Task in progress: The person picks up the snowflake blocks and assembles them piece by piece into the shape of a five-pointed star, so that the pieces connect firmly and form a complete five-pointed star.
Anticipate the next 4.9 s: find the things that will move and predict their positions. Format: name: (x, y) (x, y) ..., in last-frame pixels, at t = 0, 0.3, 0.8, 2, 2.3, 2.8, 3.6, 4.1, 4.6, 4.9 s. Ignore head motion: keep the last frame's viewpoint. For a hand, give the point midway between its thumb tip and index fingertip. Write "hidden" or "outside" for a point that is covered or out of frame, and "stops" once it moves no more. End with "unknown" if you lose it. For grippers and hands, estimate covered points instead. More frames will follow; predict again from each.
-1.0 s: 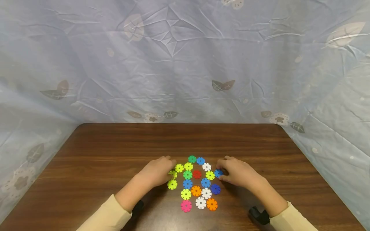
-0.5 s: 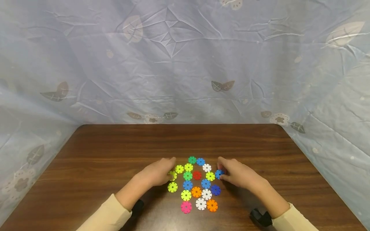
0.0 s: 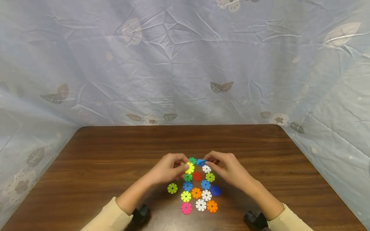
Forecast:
neon yellow snowflake block: (189, 167) (192, 166) (193, 167) (189, 165) (187, 163) (188, 162) (190, 164) (192, 161) (190, 156) (187, 146)
blue snowflake block: (202, 162) (201, 161) (199, 162) (193, 158) (190, 155) (190, 155) (193, 156) (195, 153) (193, 150) (190, 141)
neon yellow snowflake block: (210, 177) (210, 177) (210, 177) (210, 177) (210, 177) (207, 167) (196, 162) (197, 159) (196, 154) (193, 144)
left hand: (188, 167) (192, 165) (193, 166) (188, 164) (186, 162) (186, 161) (188, 163) (190, 159) (192, 157) (188, 147)
right hand: (204, 163) (204, 162) (203, 163) (209, 168) (210, 178) (206, 164) (199, 163) (200, 159) (197, 153) (202, 148)

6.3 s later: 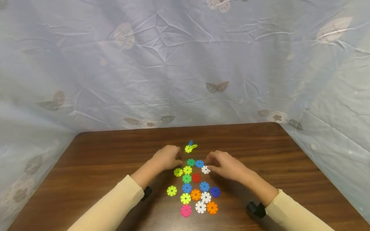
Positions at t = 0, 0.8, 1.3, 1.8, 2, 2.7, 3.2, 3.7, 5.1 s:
neon yellow snowflake block: (178, 172) (178, 173) (186, 166) (188, 167) (187, 169) (182, 165) (181, 164) (183, 163) (185, 163)
white snowflake block: (206, 169) (206, 169) (197, 162) (194, 163) (192, 165) (185, 159) (185, 158) (186, 157) (189, 156)
blue snowflake block: (199, 164) (199, 164) (199, 164) (199, 164) (199, 164) (199, 164) (199, 164) (192, 161) (192, 160)
left hand: (181, 160) (177, 171) (184, 167) (186, 169) (185, 170) (180, 167) (179, 166) (181, 164) (185, 162)
right hand: (207, 165) (204, 168) (197, 162) (194, 164) (193, 165) (199, 162) (199, 164) (193, 160) (193, 159)

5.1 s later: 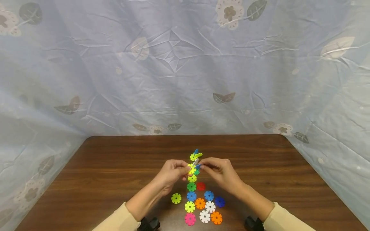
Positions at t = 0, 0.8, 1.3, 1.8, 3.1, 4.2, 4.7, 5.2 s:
neon yellow snowflake block: (191, 169) (191, 165) (183, 154) stops
white snowflake block: (195, 162) (195, 158) (185, 149) stops
blue snowflake block: (198, 167) (197, 162) (189, 152) stops
neon yellow snowflake block: (192, 178) (192, 178) (192, 178) (192, 178) (192, 177) (196, 172) stops
blue snowflake block: (209, 196) (209, 196) (209, 196) (210, 195) (205, 181) (204, 170) (203, 171) (202, 167)
left hand: (191, 168) (194, 166) (184, 156) (183, 157) (192, 177) (196, 170) (196, 171) (197, 167)
right hand: (199, 166) (198, 162) (207, 190) (208, 195) (204, 181) (203, 171) (202, 172) (201, 168)

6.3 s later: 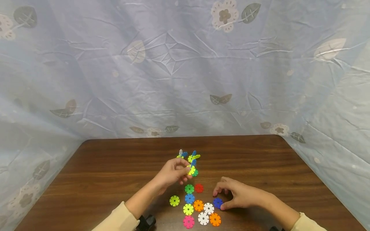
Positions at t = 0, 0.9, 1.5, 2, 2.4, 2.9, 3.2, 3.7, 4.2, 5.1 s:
neon yellow snowflake block: (191, 169) (196, 175) (195, 174) (195, 172) (196, 173) (206, 167) (216, 169) (218, 170) (213, 167) (213, 167)
blue snowflake block: (194, 163) (199, 168) (198, 166) (197, 166) (196, 165) (206, 160) (216, 161) (216, 163) (212, 160) (212, 160)
dark blue snowflake block: (218, 203) (206, 171) (202, 172) (200, 171) (201, 167) (211, 162) (221, 165) (221, 165) (218, 162) (218, 162)
orange snowflake block: (215, 219) (215, 219) (215, 219) (215, 219) (215, 219) (215, 219) (215, 219) (218, 222) (214, 211) (208, 181)
left hand: (190, 167) (195, 172) (195, 171) (194, 170) (193, 170) (204, 165) (213, 167) (213, 169) (201, 171) (188, 183)
right hand: (216, 202) (205, 170) (202, 171) (200, 170) (199, 166) (213, 163) (219, 202) (217, 222) (211, 209) (208, 179)

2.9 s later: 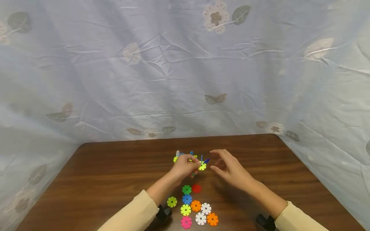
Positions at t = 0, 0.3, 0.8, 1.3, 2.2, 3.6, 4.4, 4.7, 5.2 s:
neon yellow snowflake block: (202, 166) (212, 167) (214, 169) (209, 166) stops
blue snowflake block: (202, 158) (211, 160) (212, 162) (209, 160) stops
dark blue snowflake block: (207, 161) (217, 164) (217, 164) (214, 161) stops
light green snowflake block: (187, 190) (187, 190) (187, 190) (187, 190) (186, 184) (190, 167) (181, 166) stops
orange snowflake block: (213, 219) (213, 219) (215, 221) (211, 210) (205, 180) (195, 166) (187, 162) stops
left hand: (200, 164) (210, 166) (209, 168) (197, 170) (185, 182) (189, 166) (180, 165) stops
right hand: (208, 161) (215, 200) (213, 219) (207, 207) (204, 177) (197, 165) (193, 189) (195, 188) (195, 184)

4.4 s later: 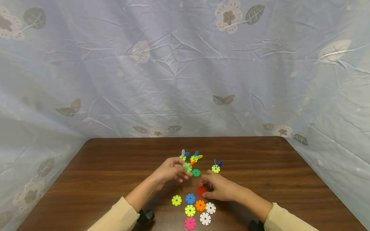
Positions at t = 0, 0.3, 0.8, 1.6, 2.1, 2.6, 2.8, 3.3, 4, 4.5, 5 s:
light green snowflake block: (187, 167) (189, 168) (188, 168) (195, 169) (196, 170) (197, 171) (200, 167) (207, 167) stops
orange snowflake block: (193, 163) (193, 163) (194, 163) (199, 164) (201, 165) (201, 165) (204, 162) (212, 162) (207, 160) stops
red snowflake block: (202, 191) (203, 191) (204, 188) (204, 168) (204, 170) (204, 171) (207, 166) (215, 166) (211, 162) stops
left hand: (186, 167) (188, 167) (188, 167) (194, 169) (196, 170) (197, 170) (201, 167) (208, 167) (205, 167) (203, 167) (196, 176)
right hand: (200, 191) (202, 191) (202, 187) (204, 168) (204, 170) (203, 170) (207, 166) (214, 167) (226, 171) (216, 182) (211, 203)

